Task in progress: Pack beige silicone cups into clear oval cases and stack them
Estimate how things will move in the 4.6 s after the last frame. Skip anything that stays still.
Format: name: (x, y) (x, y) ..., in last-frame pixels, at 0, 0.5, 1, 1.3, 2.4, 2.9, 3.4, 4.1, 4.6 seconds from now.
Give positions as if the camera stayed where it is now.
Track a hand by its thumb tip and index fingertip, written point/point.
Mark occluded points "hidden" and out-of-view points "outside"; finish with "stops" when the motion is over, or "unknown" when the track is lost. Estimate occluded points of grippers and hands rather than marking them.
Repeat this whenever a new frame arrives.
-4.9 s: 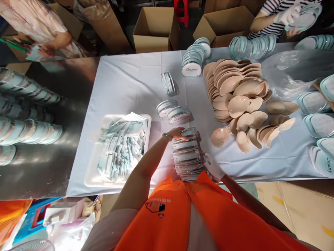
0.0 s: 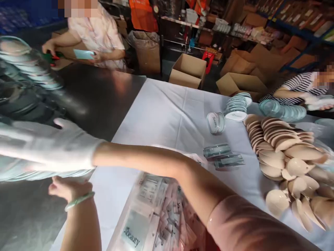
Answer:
long row of clear oval cases: (236, 108) (236, 108) (233, 113) (227, 113) hidden (244, 202) stops
small bunch of clear oval cases: (223, 156) (223, 156) (223, 164) (218, 161) (241, 244) outside stops
beige silicone cup pair: (279, 200) (279, 200) (279, 200) (279, 200) (279, 200) (298, 217) (329, 246) outside (279, 194)

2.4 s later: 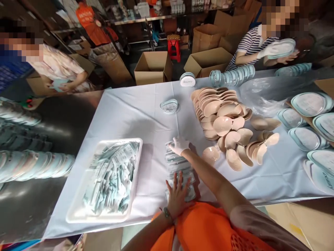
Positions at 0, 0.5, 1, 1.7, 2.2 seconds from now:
beige silicone cup pair: (214, 153) (214, 158) (214, 166) (175, 179) (203, 144)
left hand: (193, 201)/(189, 178) (122, 193)/(112, 187) (117, 153)/(115, 151) (168, 173)/(166, 162) (180, 145)/(179, 141)

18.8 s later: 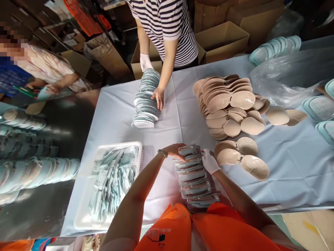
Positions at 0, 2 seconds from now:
left hand: (184, 162)/(187, 150) (194, 161)/(187, 146)
right hand: (204, 157)/(202, 152) (210, 174)/(210, 178)

